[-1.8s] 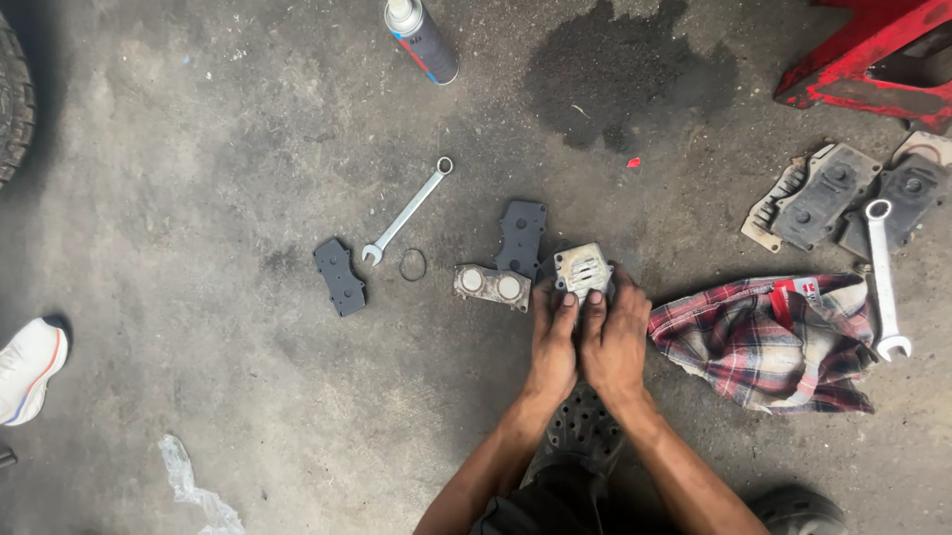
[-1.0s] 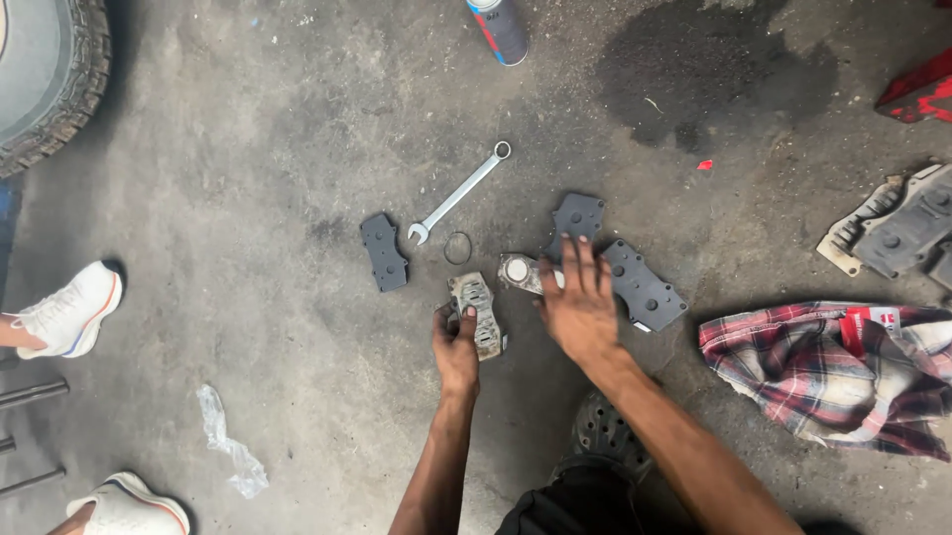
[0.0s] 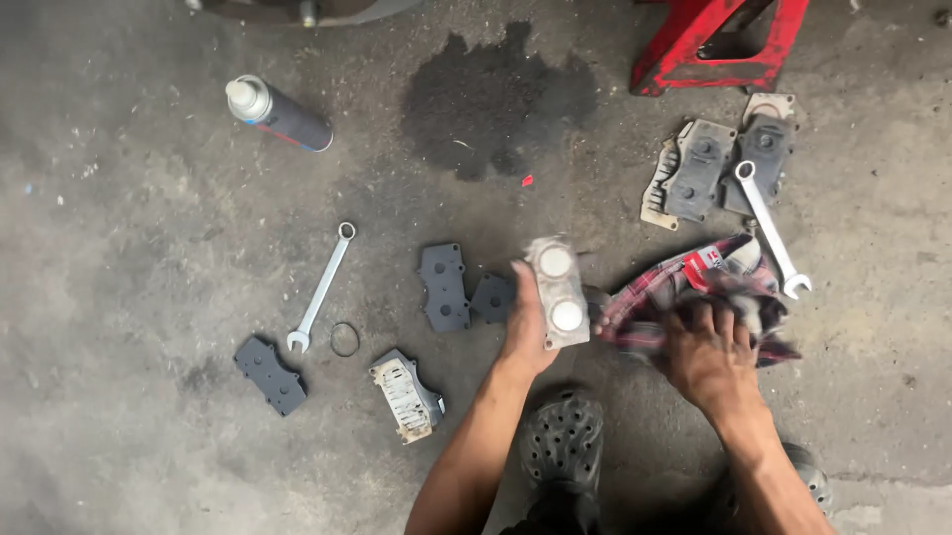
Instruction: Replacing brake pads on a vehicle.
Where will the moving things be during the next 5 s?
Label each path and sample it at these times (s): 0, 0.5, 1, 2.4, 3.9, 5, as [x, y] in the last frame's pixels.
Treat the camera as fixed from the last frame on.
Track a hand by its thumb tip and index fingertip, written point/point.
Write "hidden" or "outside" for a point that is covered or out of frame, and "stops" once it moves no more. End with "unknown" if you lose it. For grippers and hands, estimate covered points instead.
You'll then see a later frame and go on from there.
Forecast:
brake pad with blue face and slotted shim: [408, 397] [408, 397] [408, 397] [366, 414] [472, 359] [672, 358]
metal shim with two round marks: [559, 291] [638, 285] [620, 313] [498, 351] [516, 351] [678, 356]
red plaid rag: [696, 305] [704, 303] [647, 294] [604, 307] stops
left hand: [522, 258]/[586, 254] [614, 272]/[647, 280] [585, 282]/[622, 273] [401, 377]/[409, 362] [452, 345]/[485, 315] [652, 350]/[659, 293]
right hand: [650, 342]/[660, 304] [641, 309]/[654, 286] [630, 289]/[695, 238] [505, 342]/[517, 333] [527, 355]/[532, 336] [692, 359]/[736, 366]

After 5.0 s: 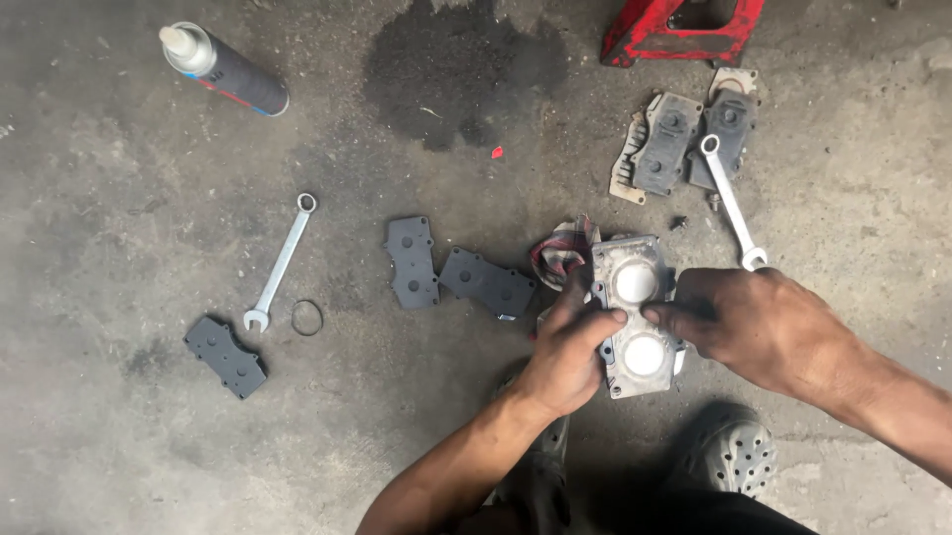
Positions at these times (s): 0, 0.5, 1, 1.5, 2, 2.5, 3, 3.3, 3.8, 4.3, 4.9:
brake pad with blue face and slotted shim: [632, 318] [619, 368] [627, 336] [693, 310] [714, 369] [597, 189] outside outside outside outside outside
metal shim with two round marks: [638, 317] [623, 351] [624, 330] hidden hidden hidden hidden hidden hidden hidden hidden
left hand: [613, 314]/[620, 259] [604, 323]/[636, 280] [587, 307]/[614, 281] [584, 294]/[598, 281] [647, 371]/[656, 333] [542, 234]/[550, 195] [538, 248]/[513, 204] [522, 319]/[502, 267] [624, 301]/[557, 240] [649, 283]/[572, 224] outside
right hand: [651, 321]/[693, 327] [722, 318]/[617, 283] [696, 344]/[628, 311] [705, 309]/[684, 288] [740, 263]/[727, 246] [598, 213]/[609, 182] outside outside outside outside outside

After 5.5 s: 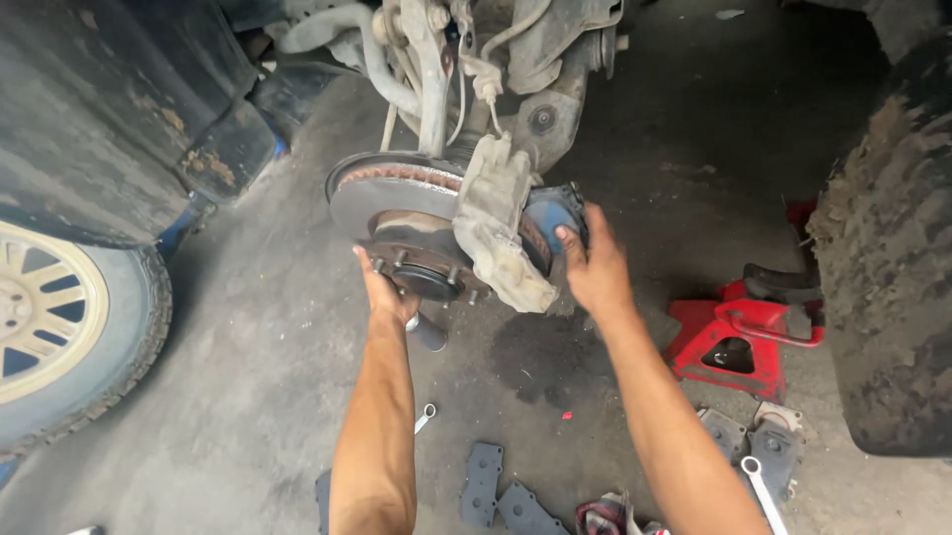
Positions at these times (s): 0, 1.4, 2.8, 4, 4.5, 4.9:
brake pad with blue face and slotted shim: [555, 217] [541, 212] [553, 219] [621, 239] [559, 448] [495, 466]
left hand: [351, 254]/[397, 240] [359, 250]/[404, 239] [357, 251]/[406, 257] [343, 269]/[388, 275] [528, 469]/[515, 430] [496, 451]/[519, 453]
right hand: [559, 230]/[579, 203] [562, 207]/[570, 165] [559, 209]/[563, 193] [650, 226]/[652, 223] [584, 428]/[584, 425] [517, 483]/[518, 465]

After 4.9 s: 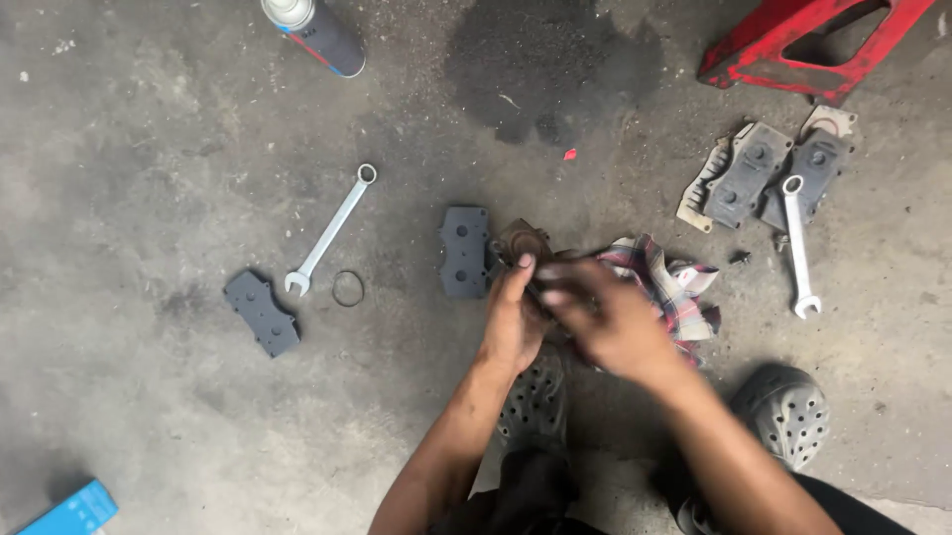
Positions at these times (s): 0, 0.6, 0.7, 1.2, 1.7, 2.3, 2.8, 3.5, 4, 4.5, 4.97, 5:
brake pad with blue face and slotted shim: [527, 279] [556, 278] [557, 279] [583, 306] [579, 321] [596, 314] [588, 310] [587, 311] [573, 302] [571, 295] [541, 274] [528, 280]
metal shim with two round marks: [524, 267] [556, 274] [558, 275] [583, 305] [579, 320] hidden hidden hidden hidden hidden [528, 277] [528, 277]
red and white grease packet: [686, 278] [678, 297] [687, 301] [754, 266] [642, 304] [711, 271] [675, 301] [663, 323] [626, 349] [584, 375] [605, 379] [609, 369]
left hand: [525, 261]/[547, 250] [550, 266]/[569, 241] [552, 265]/[571, 241] [571, 300]/[604, 266] [565, 313]/[583, 285] [588, 336]/[607, 287] [575, 332]/[591, 282] [576, 345]/[596, 275] [558, 334]/[578, 268] [554, 329]/[571, 267] [540, 292]/[558, 251] [523, 283]/[547, 246]
right hand: [569, 298]/[563, 273] [665, 312]/[717, 295] [674, 319]/[707, 307] [769, 300]/[787, 287] [652, 310]/[652, 289] [711, 266]/[703, 260] [668, 302]/[657, 277] [644, 325]/[666, 311] [630, 376]/[599, 296] [610, 397]/[572, 317] [609, 391]/[578, 307] [607, 382]/[579, 296]

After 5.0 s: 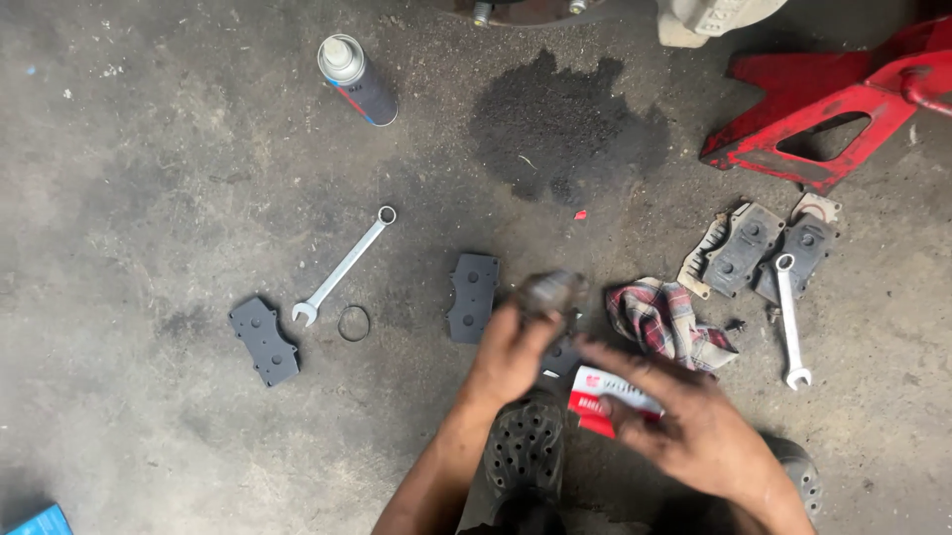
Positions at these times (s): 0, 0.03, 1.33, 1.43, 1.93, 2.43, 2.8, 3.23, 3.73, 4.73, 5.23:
brake pad with blue face and slotted shim: [550, 302] [540, 305] [521, 295] [515, 291] [491, 285] [524, 279] [586, 324] [579, 336] [562, 299] [642, 223] [806, 83]
metal shim with two round marks: [540, 303] [540, 302] [517, 294] [511, 287] [491, 284] [523, 276] [585, 324] [578, 334] hidden hidden hidden
red plaid rag: [666, 324] [666, 324] [666, 324] [666, 324] [666, 372] [650, 397] [699, 378] stops
red and white grease packet: [613, 401] [615, 393] hidden hidden [679, 305] stops
left hand: [550, 317]/[566, 282] [536, 307]/[559, 275] [490, 284]/[519, 270] [482, 277]/[504, 266] [472, 275]/[493, 259] [514, 271]/[525, 239] [590, 322]/[593, 295] [534, 314]/[509, 303] [570, 326]/[565, 295] [629, 274]/[629, 246] [601, 297]/[562, 261]
right hand: [613, 416]/[591, 331] [610, 407]/[592, 322] [585, 381]/[537, 326] [600, 361]/[582, 301] [655, 373]/[676, 331] [659, 377]/[636, 339] [614, 346]/[610, 321] [609, 358]/[591, 351] [649, 320]/[612, 358] [671, 243]/[657, 235] [810, 104]/[792, 121]

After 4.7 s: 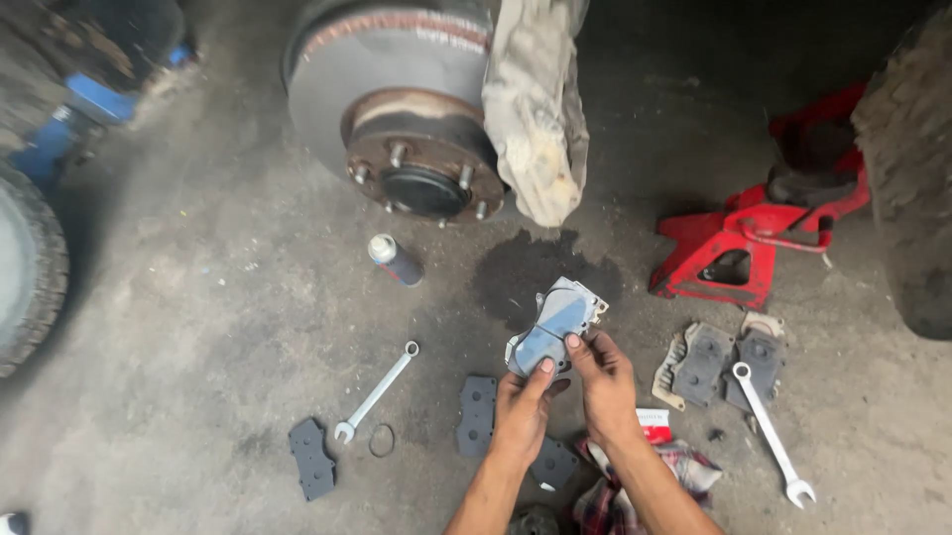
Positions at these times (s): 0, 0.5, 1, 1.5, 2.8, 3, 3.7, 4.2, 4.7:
brake pad with blue face and slotted shim: [553, 328] [618, 236] [597, 97] [594, 94] [589, 99] [588, 105] [578, 120] [588, 121] [598, 124]
left hand: [546, 364]/[551, 346] [501, 368]/[487, 351] [590, 411]/[567, 368] [581, 446]/[553, 380] [348, 131]/[382, 140] [346, 134]/[378, 143] [336, 128]/[317, 149] [576, 106]/[584, 59] [628, 90]/[608, 42]
right hand: [573, 341]/[568, 337] [620, 247]/[623, 257] [609, 117]/[630, 91] [608, 109]/[625, 79] [600, 95]/[622, 36] [602, 93]/[609, 43] [599, 26]/[564, 27] [598, 38]/[571, 20] [622, 37]/[597, 36]

